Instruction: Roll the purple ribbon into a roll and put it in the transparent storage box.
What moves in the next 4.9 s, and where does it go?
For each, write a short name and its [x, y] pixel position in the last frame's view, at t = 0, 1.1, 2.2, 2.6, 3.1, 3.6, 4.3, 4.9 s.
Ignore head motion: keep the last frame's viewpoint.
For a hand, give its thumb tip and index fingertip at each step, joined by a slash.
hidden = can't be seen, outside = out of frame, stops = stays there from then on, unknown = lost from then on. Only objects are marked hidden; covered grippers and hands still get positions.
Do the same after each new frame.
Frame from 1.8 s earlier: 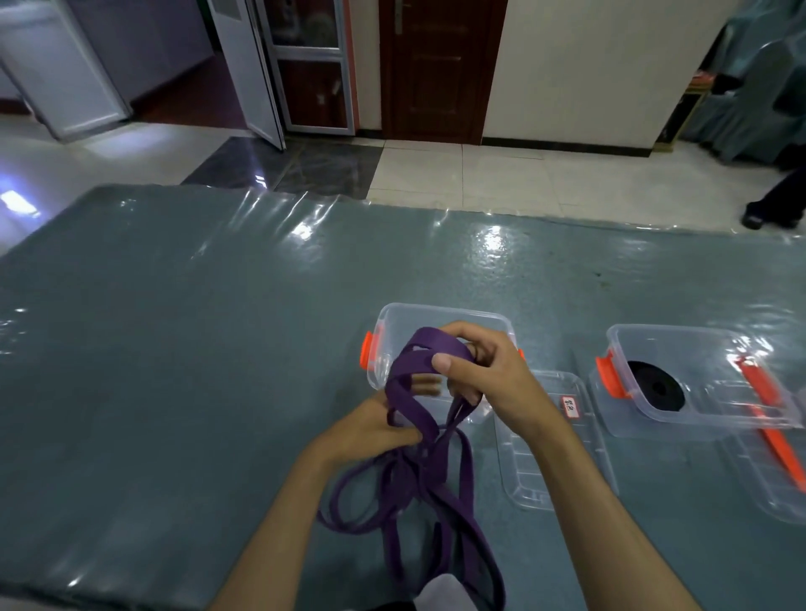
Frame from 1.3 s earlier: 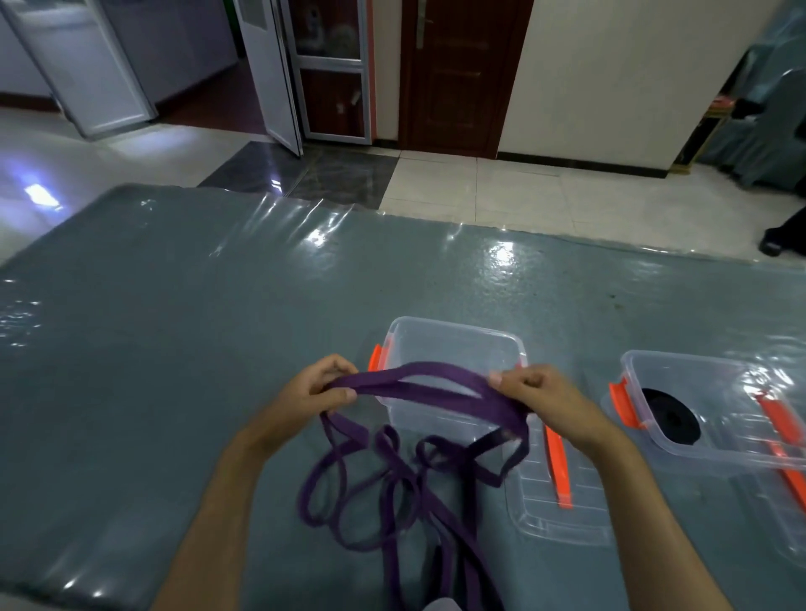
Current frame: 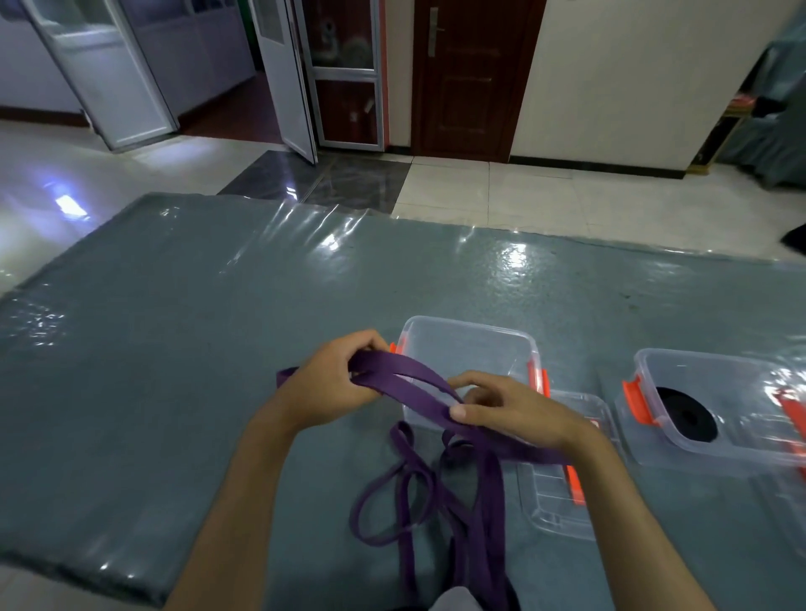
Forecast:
purple ribbon: [426, 397] [483, 370] [411, 423] [395, 468] [396, 464] [405, 455] [401, 454] [411, 439]
left hand: [382, 386]/[385, 369] [382, 432]/[382, 418] [439, 357]/[433, 337] [448, 391]/[436, 353] [445, 393]/[430, 386] [458, 373]/[431, 361] [468, 364]/[448, 353] [472, 343]/[455, 330]
right hand: [452, 404]/[442, 400] [480, 342]/[468, 332] [443, 365]/[435, 338] [429, 369]/[427, 368] [443, 382]/[441, 357] [469, 347]/[468, 317] [473, 336]/[475, 322] [472, 343]/[457, 341]

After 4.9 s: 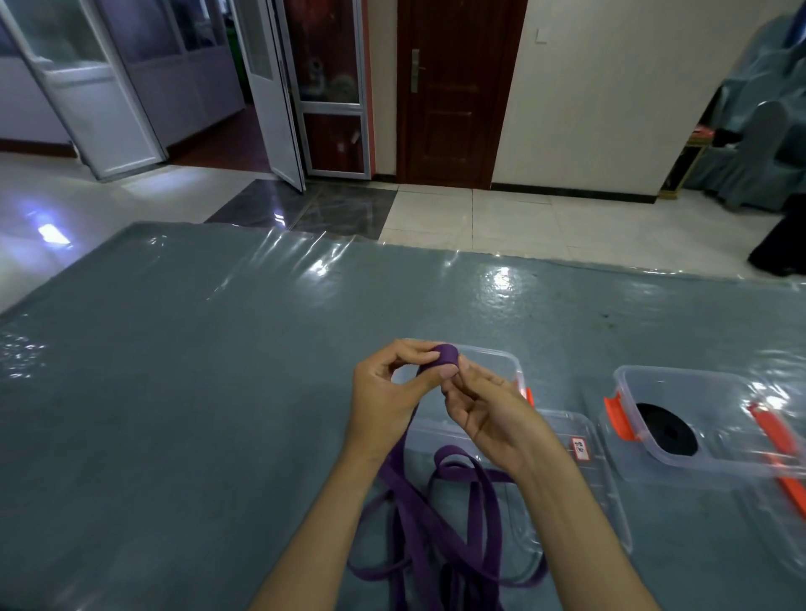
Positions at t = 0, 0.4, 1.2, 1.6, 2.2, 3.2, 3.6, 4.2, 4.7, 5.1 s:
purple ribbon: [397, 460] [391, 474] [394, 449] [406, 428] [393, 431] [417, 417] [428, 411] [429, 395] [418, 387] [424, 364]
left hand: [453, 363]/[437, 351] [435, 357]/[433, 334] [433, 323]/[421, 314] [440, 336]/[429, 330] [431, 321]/[432, 303] [448, 333]/[443, 309] [456, 327]/[445, 280] [447, 314]/[443, 273] [443, 316]/[439, 296] [443, 299]/[438, 277]
right hand: [454, 364]/[440, 362] [452, 352]/[443, 343] [442, 338]/[461, 333] [456, 329]/[463, 309] [455, 338]/[467, 339] [461, 340]/[472, 334] [471, 318]/[489, 318] [467, 324]/[480, 314] [464, 324]/[486, 315] [468, 307]/[485, 293]

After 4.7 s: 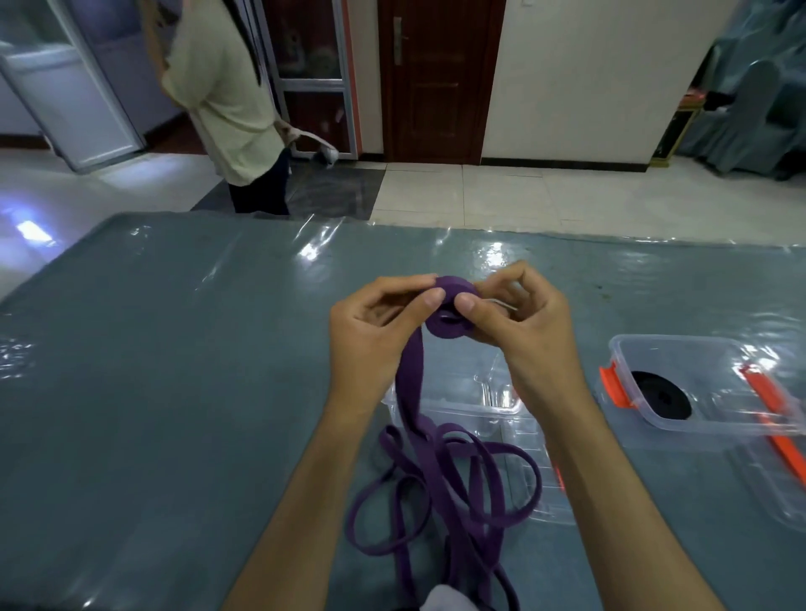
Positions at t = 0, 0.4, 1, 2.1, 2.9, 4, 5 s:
purple ribbon: [413, 365] [417, 342] [431, 291] [452, 259] [459, 274] [463, 252] [459, 271]
left hand: [435, 292]/[429, 271] [435, 275]/[428, 251] [434, 246]/[432, 202] [440, 246]/[435, 203] [449, 252]/[436, 223] [441, 245]/[427, 200] [437, 260]/[426, 229]
right hand: [457, 299]/[479, 288] [461, 281]/[477, 266] [463, 246]/[485, 244] [477, 246]/[499, 240] [479, 248]/[500, 244] [477, 247]/[513, 225] [483, 248]/[502, 194]

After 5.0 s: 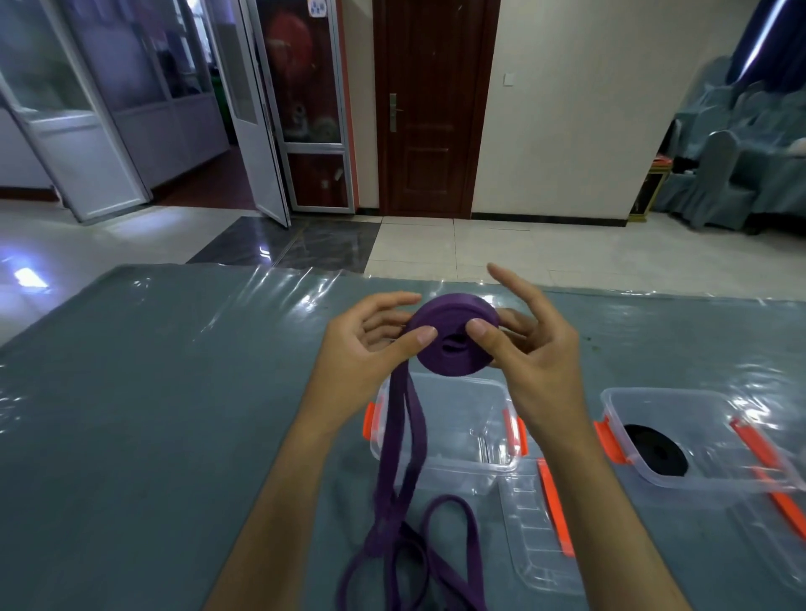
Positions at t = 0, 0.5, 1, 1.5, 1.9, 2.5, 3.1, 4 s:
purple ribbon: [452, 338] [450, 352] [443, 351] [448, 364] [446, 363] [454, 373] stops
left hand: [432, 327]/[422, 298] [441, 350]/[430, 310] [424, 338]/[419, 302] [433, 348]/[420, 315] [426, 342]/[418, 317] [433, 354]/[437, 319] [428, 358]/[421, 324] [431, 367]/[426, 323]
right hand: [473, 318]/[488, 269] [468, 326]/[476, 300] [457, 347]/[472, 319] [446, 353]/[476, 325] [452, 349]/[470, 316] [462, 363]/[485, 336] [462, 359]/[472, 310] [457, 365]/[481, 328]

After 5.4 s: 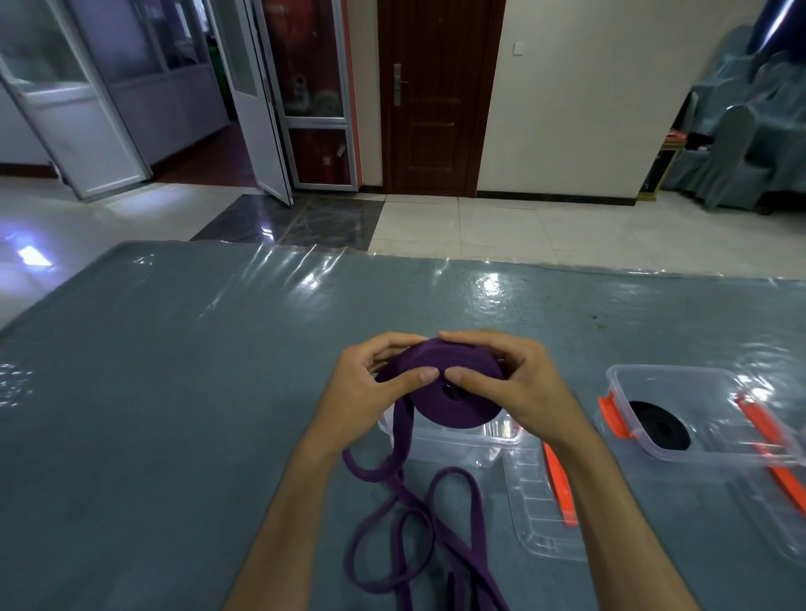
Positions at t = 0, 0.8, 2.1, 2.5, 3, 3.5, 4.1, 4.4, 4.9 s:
purple ribbon: [451, 384] [506, 350] [473, 380] [470, 391] [483, 378] [473, 384] [483, 373] [475, 366] [462, 382]
left hand: [436, 366]/[427, 335] [356, 359]/[358, 338] [451, 372]/[436, 337] [450, 370]/[439, 347] [455, 364]/[442, 328] [442, 349]/[435, 337] [446, 374]/[442, 352] [440, 373]/[435, 371] [439, 377]/[430, 367]
right hand: [451, 366]/[443, 329] [513, 331]/[522, 304] [477, 343]/[465, 335] [469, 365]/[467, 341] [483, 363]/[495, 318] [472, 365]/[478, 313] [489, 355]/[515, 337] [484, 351]/[511, 340] [474, 386]/[480, 365]

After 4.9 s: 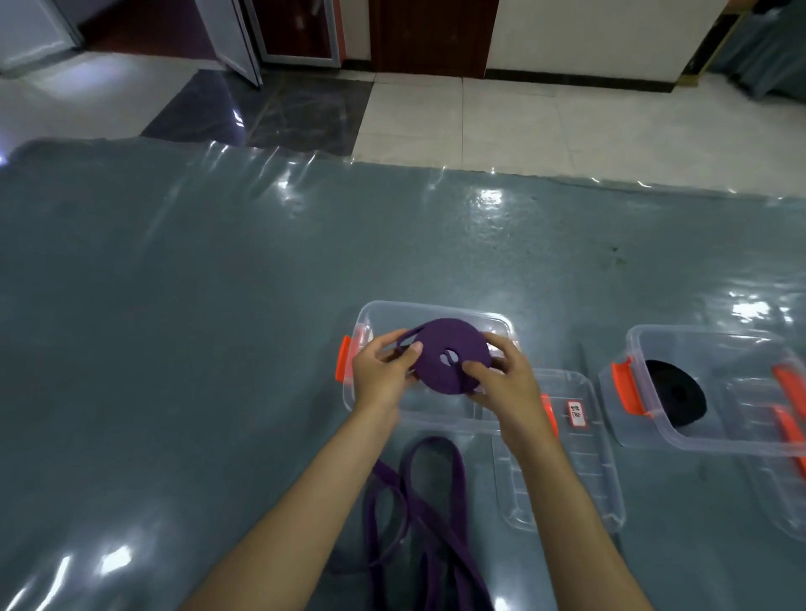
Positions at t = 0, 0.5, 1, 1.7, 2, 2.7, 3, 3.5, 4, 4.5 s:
purple ribbon: [450, 357] [433, 374] [432, 374] [430, 382] [430, 382] [430, 382] [430, 382] [430, 382] hidden hidden
purple ribbon: [424, 517] [424, 517] [424, 517] [424, 517] [424, 517] [422, 549] [394, 589] outside [397, 540] [392, 517]
left hand: [421, 348]/[410, 334] [416, 364]/[410, 356] [417, 360]/[408, 356] [393, 449]/[399, 444] [351, 519]/[341, 511] [321, 487]/[301, 464] [295, 429]/[250, 417] [357, 419]/[337, 369] [395, 350]/[366, 324] [341, 324]/[348, 300]
right hand: [465, 363]/[474, 335] [447, 374]/[447, 375] [446, 373]/[445, 378] [478, 445]/[469, 432] [465, 542]/[471, 524] [489, 582]/[490, 553] [478, 539]/[475, 529] [395, 451]/[383, 406] [375, 432]/[378, 400] [382, 399]/[361, 393]

